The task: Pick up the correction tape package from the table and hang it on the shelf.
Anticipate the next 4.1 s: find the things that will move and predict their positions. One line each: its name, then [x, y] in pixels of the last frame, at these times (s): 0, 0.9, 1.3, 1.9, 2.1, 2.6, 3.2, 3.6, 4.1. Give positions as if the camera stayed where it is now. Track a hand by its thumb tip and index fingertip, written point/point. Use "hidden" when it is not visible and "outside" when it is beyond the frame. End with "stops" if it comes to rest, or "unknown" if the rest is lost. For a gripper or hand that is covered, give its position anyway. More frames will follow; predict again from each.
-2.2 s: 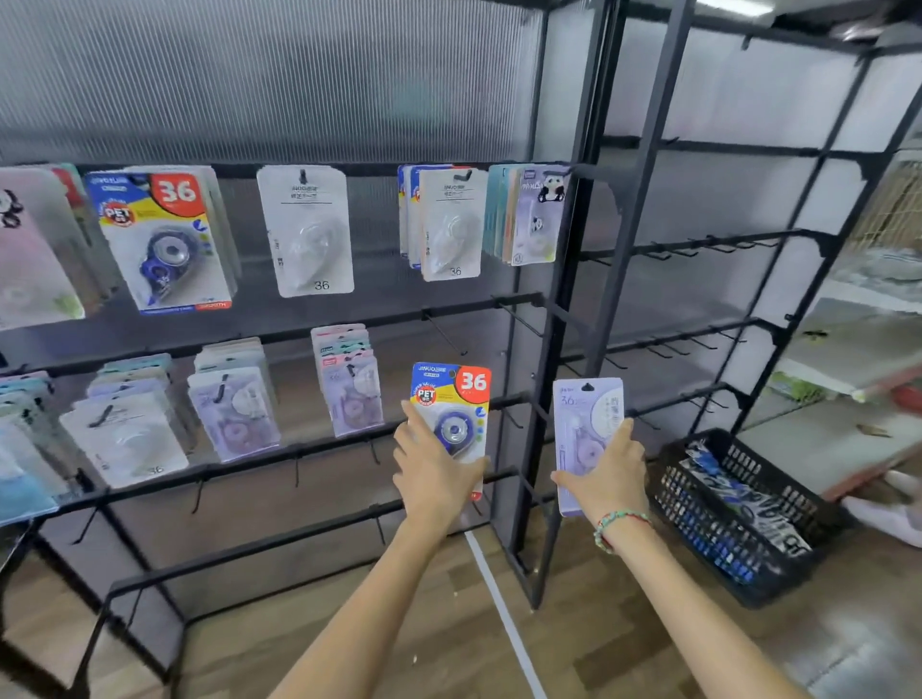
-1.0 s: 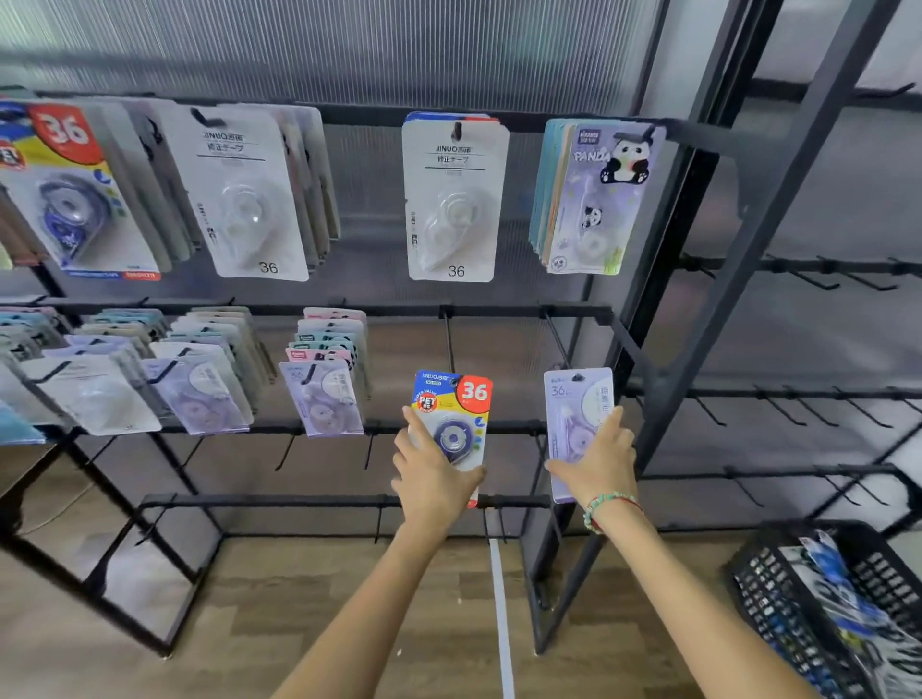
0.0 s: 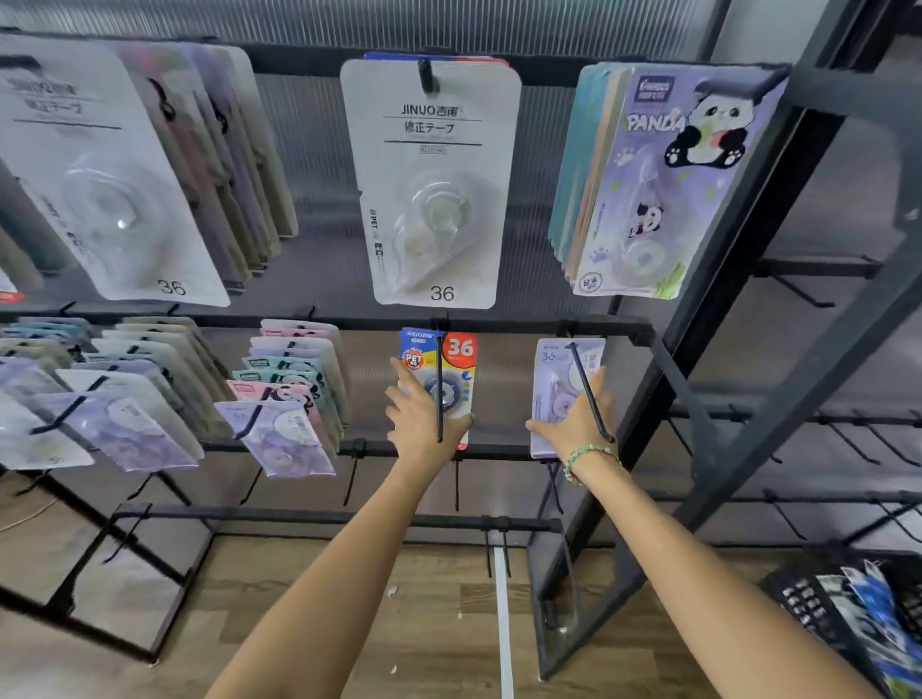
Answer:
purple correction tape package: [566, 393] [561, 366] [561, 366] [561, 366] [561, 366] hidden hidden hidden hidden
left hand: [472, 406]/[390, 361] [472, 402]/[387, 347] [456, 432]/[403, 377] [323, 634]/[260, 556] outside unknown
right hand: [524, 422]/[601, 366] [521, 408]/[593, 366] [528, 439]/[562, 394] [450, 593]/[468, 510] [296, 683]/[320, 575] outside unknown

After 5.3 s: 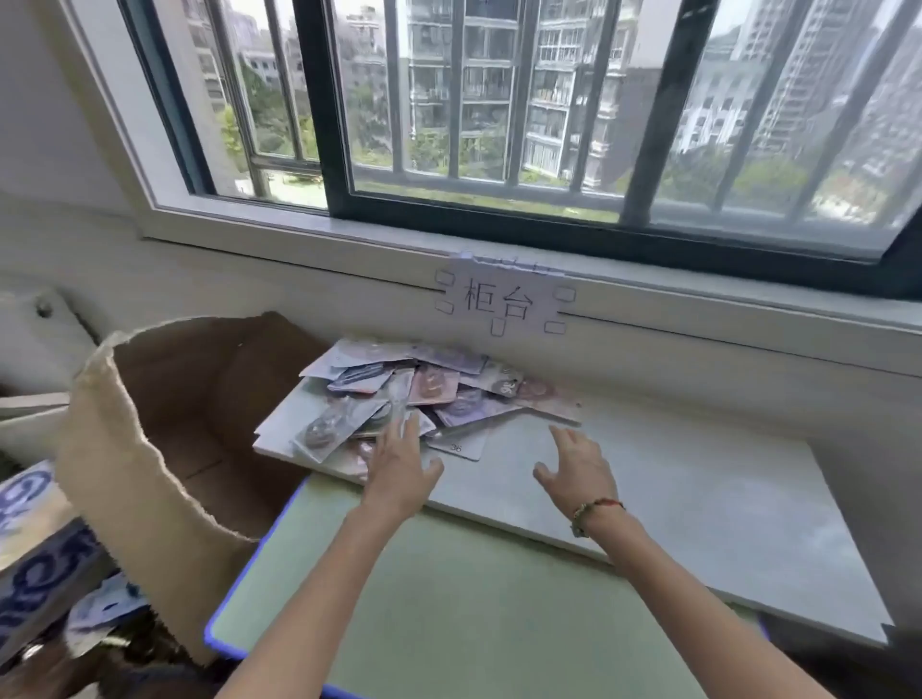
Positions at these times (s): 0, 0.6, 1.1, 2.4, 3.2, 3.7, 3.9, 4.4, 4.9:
purple correction tape package: [449, 359] [449, 359] [452, 359] [449, 413] [469, 475] [470, 486] [468, 473] [492, 473] outside
purple correction tape package: [473, 409] [457, 402] [491, 420] [536, 469] [558, 506] [553, 504] [555, 504] [579, 540] outside
left hand: [437, 455]/[411, 405] [436, 374]/[426, 343] [466, 360]/[459, 342] [459, 427]/[458, 404] [491, 496]/[475, 462] [478, 516]/[462, 441] [482, 501]/[450, 432] [502, 511]/[470, 451] outside/[685, 696]
right hand: [537, 459]/[552, 424] [473, 414]/[467, 387] [489, 419]/[496, 416] [534, 470]/[556, 456] [538, 530]/[575, 486] [539, 526]/[589, 470] [538, 526]/[595, 475] [552, 552]/[639, 536] outside

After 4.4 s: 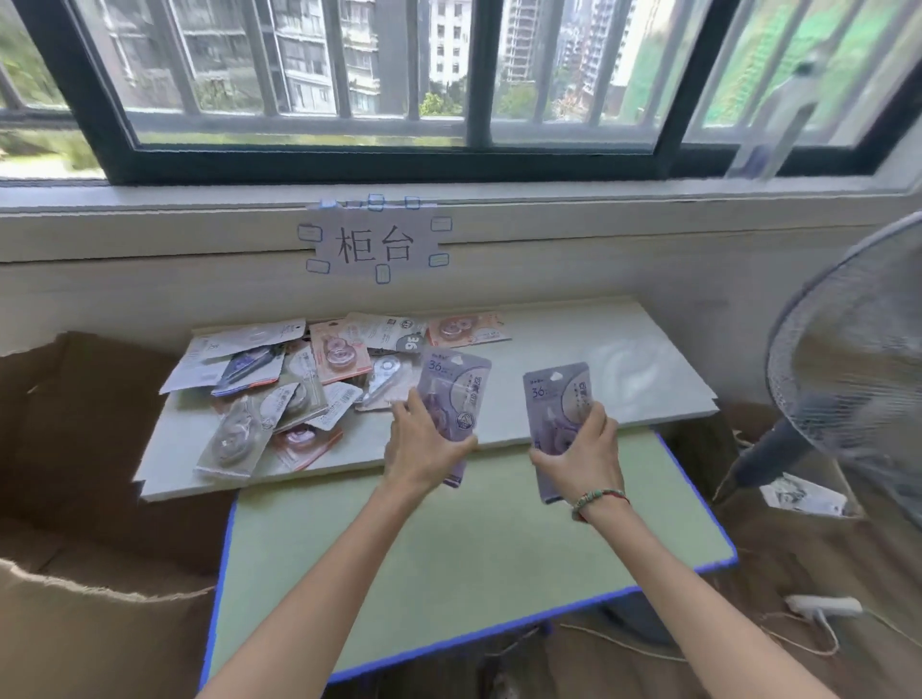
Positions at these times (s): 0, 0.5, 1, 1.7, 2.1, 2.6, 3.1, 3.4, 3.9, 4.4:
purple correction tape package: [451, 408] [737, 539] hidden hidden hidden hidden hidden hidden hidden hidden
purple correction tape package: [562, 425] outside hidden hidden hidden hidden hidden hidden hidden hidden
left hand: [476, 435]/[422, 397] [773, 613]/[684, 490] unknown
right hand: [529, 450]/[587, 407] outside unknown

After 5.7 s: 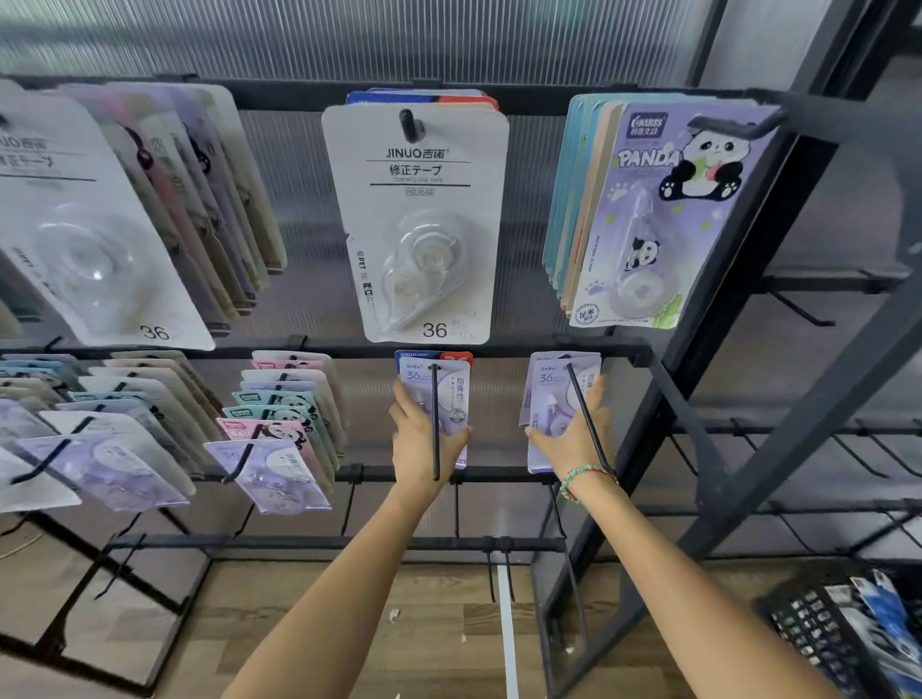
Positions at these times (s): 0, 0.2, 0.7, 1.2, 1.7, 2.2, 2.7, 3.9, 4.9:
purple correction tape package: [435, 408] [435, 407] [442, 390] stops
purple correction tape package: [566, 406] [568, 406] [562, 387] stops
left hand: [471, 430]/[402, 381] [469, 428]/[399, 377] [461, 446]/[389, 393] [418, 553]/[355, 489] outside unknown
right hand: [525, 424]/[597, 377] [529, 426]/[600, 377] [526, 441]/[605, 394] [500, 537]/[538, 460] outside/[140, 635] unknown

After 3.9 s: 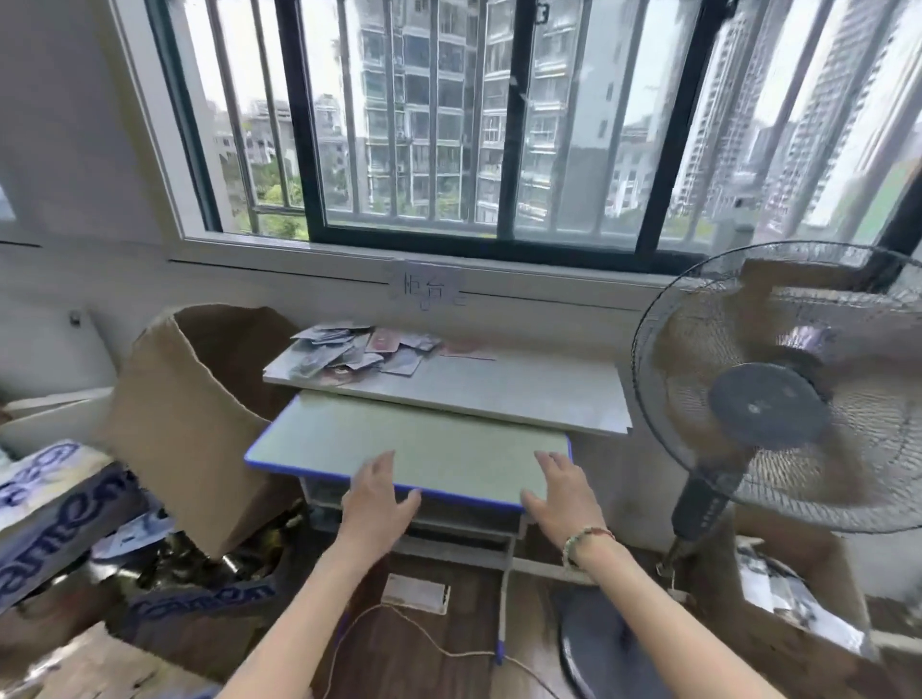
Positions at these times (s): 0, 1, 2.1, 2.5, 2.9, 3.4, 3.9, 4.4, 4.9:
blue and red 36 correction tape package: [419, 342] [419, 342] [445, 317] [445, 379] [447, 390] [444, 396] [492, 397] [609, 513] hidden
pink correction tape package: [467, 350] [467, 350] [495, 381] [521, 394] [516, 408] [516, 404] [562, 423] outside hidden
left hand: [415, 486]/[388, 448] [422, 351]/[417, 331] [438, 304]/[439, 308] [455, 365]/[438, 347] [462, 399]/[445, 381] [459, 408]/[432, 370] [507, 418]/[476, 371] [625, 563]/[603, 457] unknown
right hand: [524, 485]/[539, 448] [484, 358]/[494, 349] [493, 368]/[500, 370] [512, 394]/[529, 385] [495, 411]/[522, 406] [506, 426]/[535, 391] [533, 436]/[599, 413] [674, 658]/outside unknown

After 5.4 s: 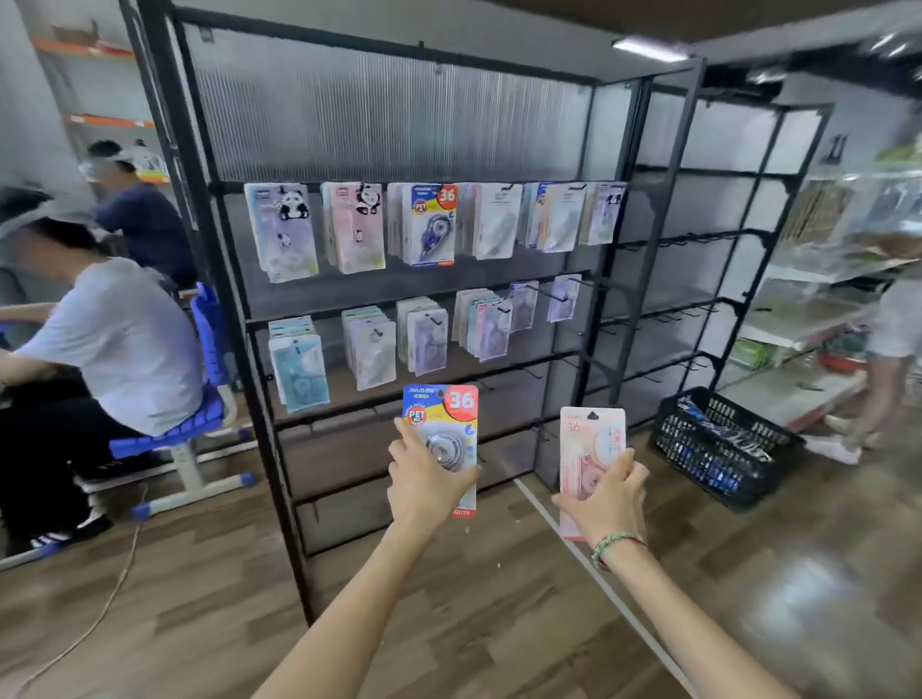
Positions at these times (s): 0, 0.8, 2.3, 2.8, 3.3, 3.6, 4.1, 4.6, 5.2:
blue and red 36 correction tape package: [441, 447] [538, 342] [555, 323] [533, 312] [531, 305] [531, 305] [531, 305] hidden hidden
pink correction tape package: [592, 467] [630, 362] [603, 312] [578, 303] [574, 298] [574, 298] [574, 298] hidden hidden
left hand: [480, 465]/[397, 418] [564, 354]/[512, 324] [575, 330]/[531, 314] [551, 318]/[514, 305] [554, 315]/[512, 301] [562, 315]/[526, 295] [545, 344]/[515, 331] [454, 519]/[399, 535] unknown
right hand: [553, 492]/[635, 445] [604, 377]/[657, 351] [594, 327]/[613, 297] [567, 317]/[587, 290] [568, 316]/[591, 292] [580, 319]/[588, 301] [569, 339]/[558, 319] [475, 457]/[440, 426] outside

